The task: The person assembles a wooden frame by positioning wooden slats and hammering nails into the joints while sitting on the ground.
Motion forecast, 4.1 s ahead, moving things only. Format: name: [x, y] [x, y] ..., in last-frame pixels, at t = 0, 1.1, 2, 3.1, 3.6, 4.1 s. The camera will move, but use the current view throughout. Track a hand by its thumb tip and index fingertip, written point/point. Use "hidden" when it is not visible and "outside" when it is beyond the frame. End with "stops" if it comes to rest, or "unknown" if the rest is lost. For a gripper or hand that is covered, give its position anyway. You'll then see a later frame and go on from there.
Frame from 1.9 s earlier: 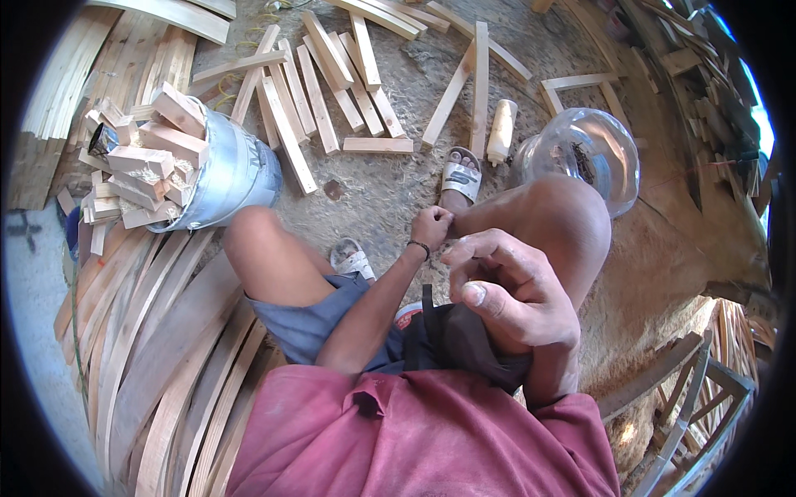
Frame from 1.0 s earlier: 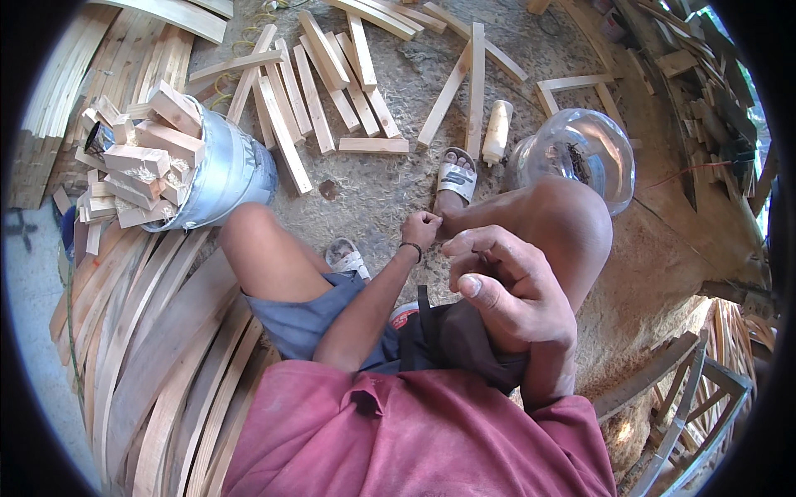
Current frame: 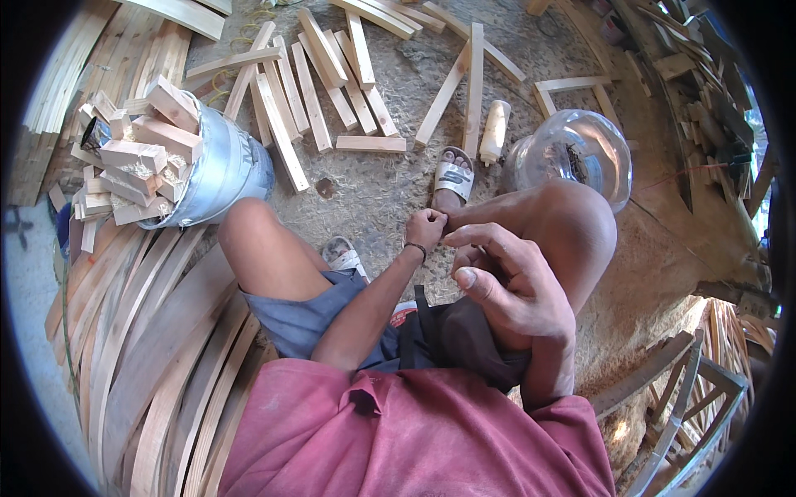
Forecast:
left hand: [444, 217]/[441, 221] [448, 217]/[444, 221] [449, 215]/[445, 218] [457, 217]/[453, 220] [449, 215]/[445, 218] [465, 218]/[464, 222]
right hand: [459, 277]/[452, 244] [457, 281]/[452, 246] [453, 280]/[450, 248] [464, 267]/[469, 237] [458, 269]/[463, 239] [450, 273]/[458, 246]

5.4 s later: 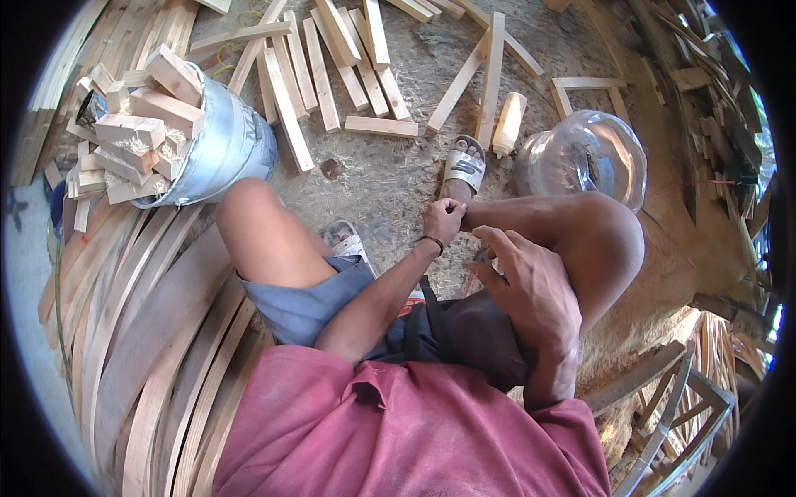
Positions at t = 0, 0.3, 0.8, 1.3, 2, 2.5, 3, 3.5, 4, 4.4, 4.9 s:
left hand: [464, 206]/[460, 209] [470, 204]/[468, 210] [463, 207]/[459, 209] [461, 201]/[458, 202] [463, 199]/[457, 199] [472, 201]/[468, 202] [476, 199]/[470, 200] [472, 199]/[467, 201] [459, 199]/[454, 199] stops
right hand: [479, 265]/[486, 236] [470, 270]/[475, 238] [471, 267]/[475, 238] [463, 269]/[467, 238] [465, 270]/[469, 237] [468, 269]/[473, 237] [472, 265]/[474, 235] [469, 267]/[471, 235] [466, 268]/[468, 236] stops

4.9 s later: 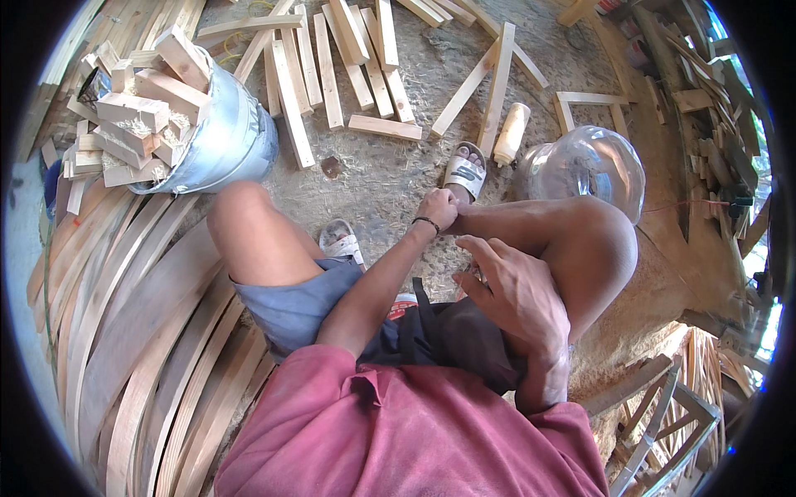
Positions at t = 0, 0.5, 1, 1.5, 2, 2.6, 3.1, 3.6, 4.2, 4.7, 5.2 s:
left hand: [458, 202]/[453, 204] [465, 205]/[462, 205] [465, 204]/[460, 205] [470, 201]/[466, 203] [467, 200]/[461, 200] [459, 203]/[454, 204] [458, 202]/[451, 201] [447, 201]/[441, 200] [456, 206]/[449, 205] [453, 202]/[447, 204] [433, 190]/[426, 198]
right hand: [466, 277]/[470, 245] [468, 276]/[472, 244] [473, 275]/[480, 243] [474, 267]/[480, 238] [473, 263]/[479, 235] [474, 264]/[473, 241] [468, 274]/[470, 249] [445, 270]/[448, 245] [446, 273]/[452, 245] [444, 271]/[447, 245] [434, 275]/[439, 267]

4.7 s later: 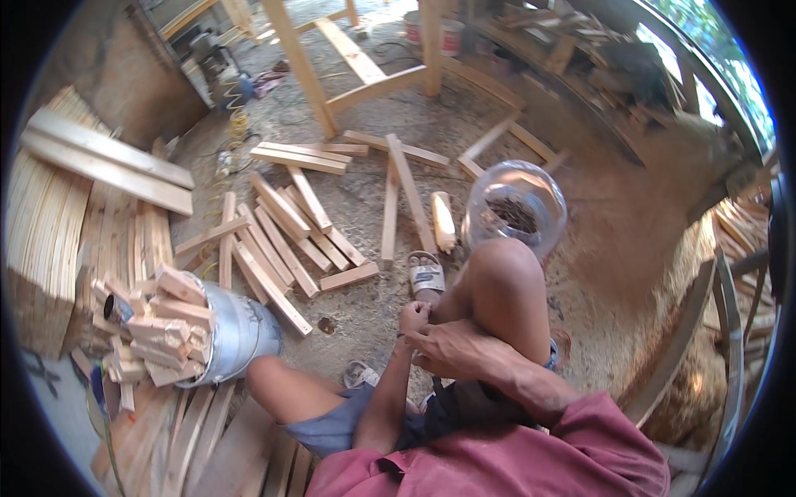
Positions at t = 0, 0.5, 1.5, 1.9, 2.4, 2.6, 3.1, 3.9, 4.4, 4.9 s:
clear plastic jar of nails: [515, 214] [515, 214] [515, 214] [515, 214] [515, 214] [515, 214] [513, 220] [512, 229] stops
left hand: [427, 303]/[425, 307] [409, 303]/[409, 311] [296, 279]/[300, 279] [283, 289]/[286, 288] [297, 287]/[297, 283] [289, 292]/[292, 286] [312, 306]/[317, 310] [351, 326]/[342, 320] [363, 326]/[355, 321] [360, 329]/[352, 322]
right hand: [419, 361]/[413, 342] [408, 368]/[409, 361] [432, 348]/[416, 335] [437, 344]/[425, 328] [437, 348]/[428, 330] [432, 354]/[421, 334] [518, 239]/[519, 235] [503, 203]/[497, 201] [505, 214]/[502, 205] [512, 205]/[508, 202]

